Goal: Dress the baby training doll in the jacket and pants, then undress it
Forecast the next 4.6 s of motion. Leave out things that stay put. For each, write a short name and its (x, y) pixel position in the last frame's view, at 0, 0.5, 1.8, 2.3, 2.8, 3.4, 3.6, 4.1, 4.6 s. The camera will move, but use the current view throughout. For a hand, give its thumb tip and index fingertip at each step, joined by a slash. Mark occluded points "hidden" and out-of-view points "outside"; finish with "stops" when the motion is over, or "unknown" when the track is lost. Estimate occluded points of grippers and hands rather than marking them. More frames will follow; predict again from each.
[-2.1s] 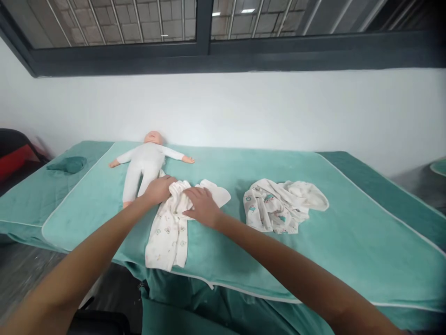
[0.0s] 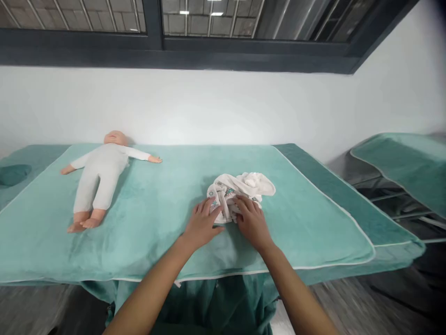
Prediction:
white baby jacket with teal print: (252, 185) (252, 185) (235, 189) (275, 101) (151, 209) (134, 184) (147, 181) (164, 192) (153, 195)
white baby pants with teal print: (226, 200) (208, 204) (148, 190) (190, 194) (231, 198) (258, 198) (253, 245) stops
left hand: (222, 226)/(223, 209) (152, 182)/(154, 185) (169, 193)/(167, 186) unknown
right hand: (242, 214)/(233, 199) (265, 210)/(265, 209) (225, 185)/(232, 183) (290, 90)/(280, 88) (218, 195)/(216, 192) (244, 201)/(242, 191) (170, 210)/(162, 197) (180, 165)/(183, 168) (198, 167)/(195, 164)

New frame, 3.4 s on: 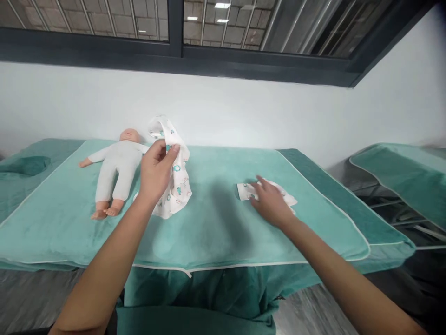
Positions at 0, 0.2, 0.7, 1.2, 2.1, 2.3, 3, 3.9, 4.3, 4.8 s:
white baby jacket with teal print: (171, 172) (189, 168) (186, 184) (183, 184) (185, 199) (189, 193) (197, 196) (191, 187) stops
left hand: (180, 146)/(179, 150) (204, 142)/(200, 153) (181, 197)/(183, 183) (133, 142)/(135, 150) (181, 172)/(180, 170) (170, 171)/(170, 168) (154, 169)/(156, 167) (176, 176)/(178, 166) (176, 175)/(178, 169) (204, 204)/(207, 199)
right hand: (254, 198)/(251, 189) (191, 200)/(183, 188) (202, 160)/(204, 163) (217, 163)/(214, 161) (207, 177)/(201, 171) (224, 169)/(214, 167) (236, 172)/(229, 170) (205, 175)/(199, 162) (204, 176)/(196, 168) (235, 179)/(238, 179)

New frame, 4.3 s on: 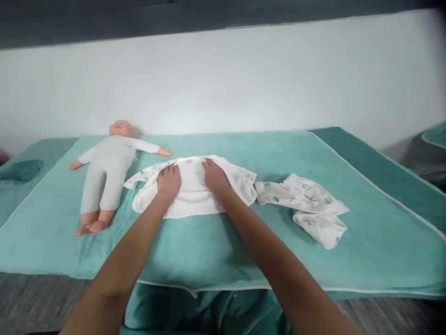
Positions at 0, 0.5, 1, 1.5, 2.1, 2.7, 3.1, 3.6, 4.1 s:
left hand: (174, 175)/(177, 166) (209, 212)/(213, 205) (211, 216)/(212, 215) (146, 193)/(143, 187) (147, 191)/(140, 178) (152, 199)/(155, 197) (164, 204)/(164, 198) (140, 210)/(129, 201) (149, 220)/(154, 214)
right hand: (208, 173)/(199, 164) (250, 175)/(254, 175) (248, 168)/(244, 165) (177, 188)/(171, 186) (160, 178)/(161, 173) (157, 178)/(163, 177) (167, 169)/(172, 166) (157, 184)/(154, 172) (167, 193)/(171, 180)

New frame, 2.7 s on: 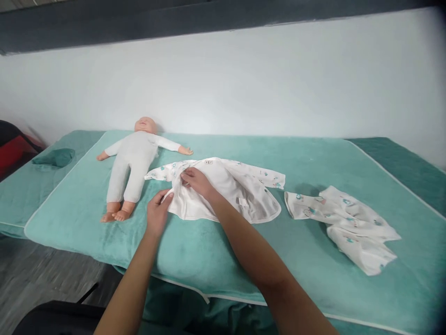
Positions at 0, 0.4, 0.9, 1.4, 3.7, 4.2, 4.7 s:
baby training doll: (136, 156) (136, 156) (136, 156) (136, 156) (214, 191) stops
white baby jacket with teal print: (217, 191) (218, 190) (214, 190) (216, 191) (216, 191) (194, 199) (190, 198)
left hand: (173, 195)/(175, 193) (184, 201)/(184, 194) (160, 203)/(150, 194) (168, 215)/(172, 210) (197, 184)/(200, 182) (190, 182)/(193, 181) (172, 173)/(171, 171)
right hand: (178, 175)/(183, 174) (189, 166)/(193, 164) (178, 180)/(175, 168) (186, 191)/(190, 177) (206, 152)/(210, 139) (183, 167)/(179, 164) (187, 167)/(187, 167)

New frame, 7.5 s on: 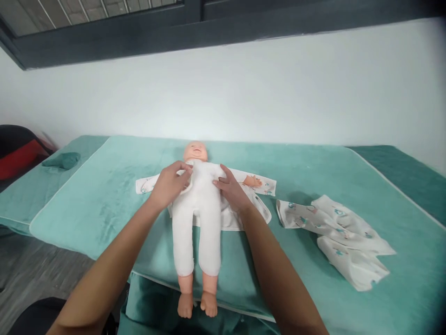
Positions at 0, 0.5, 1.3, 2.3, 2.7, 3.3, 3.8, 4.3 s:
white baby jacket with teal print: (202, 195) (197, 192) (211, 193) (219, 191) (204, 186) (198, 189) (194, 188) (190, 188)
left hand: (194, 171)/(193, 175) (184, 217)/(181, 218) (235, 173)/(242, 172) (235, 175)/(235, 168) (198, 155)/(198, 154) (147, 186)/(147, 175) (141, 181)/(144, 174) (140, 180)/(144, 175)
right hand: (212, 179)/(220, 165) (230, 174)/(228, 168) (265, 167)/(267, 164) (249, 170)/(246, 161) (214, 199)/(206, 170) (216, 183)/(213, 178) (199, 169)/(203, 173) (191, 196)/(194, 183)

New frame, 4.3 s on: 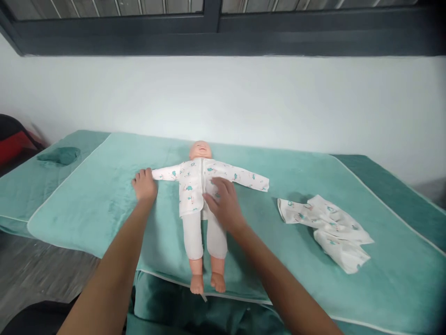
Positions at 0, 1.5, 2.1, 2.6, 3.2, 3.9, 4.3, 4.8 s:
baby training doll: (202, 192) (202, 192) (202, 192) (202, 192) (202, 192) (205, 188) (208, 176) (206, 179)
white baby jacket with teal print: (201, 186) (205, 187) (205, 187) (204, 187) (203, 188) (207, 180) (209, 169) (208, 172)
left hand: (148, 178)/(150, 173) (139, 179)/(138, 168) (181, 224)/(184, 220) (174, 216)/(174, 224) (167, 205)/(168, 199) (188, 180)/(186, 172) (189, 171)/(186, 164) (173, 174)/(168, 168)
right hand: (205, 193)/(208, 181) (260, 175)/(258, 174) (230, 218)/(234, 215) (229, 221)/(229, 208) (252, 205)/(249, 202) (226, 179)/(224, 180) (229, 181)/(227, 169) (232, 181)/(230, 178)

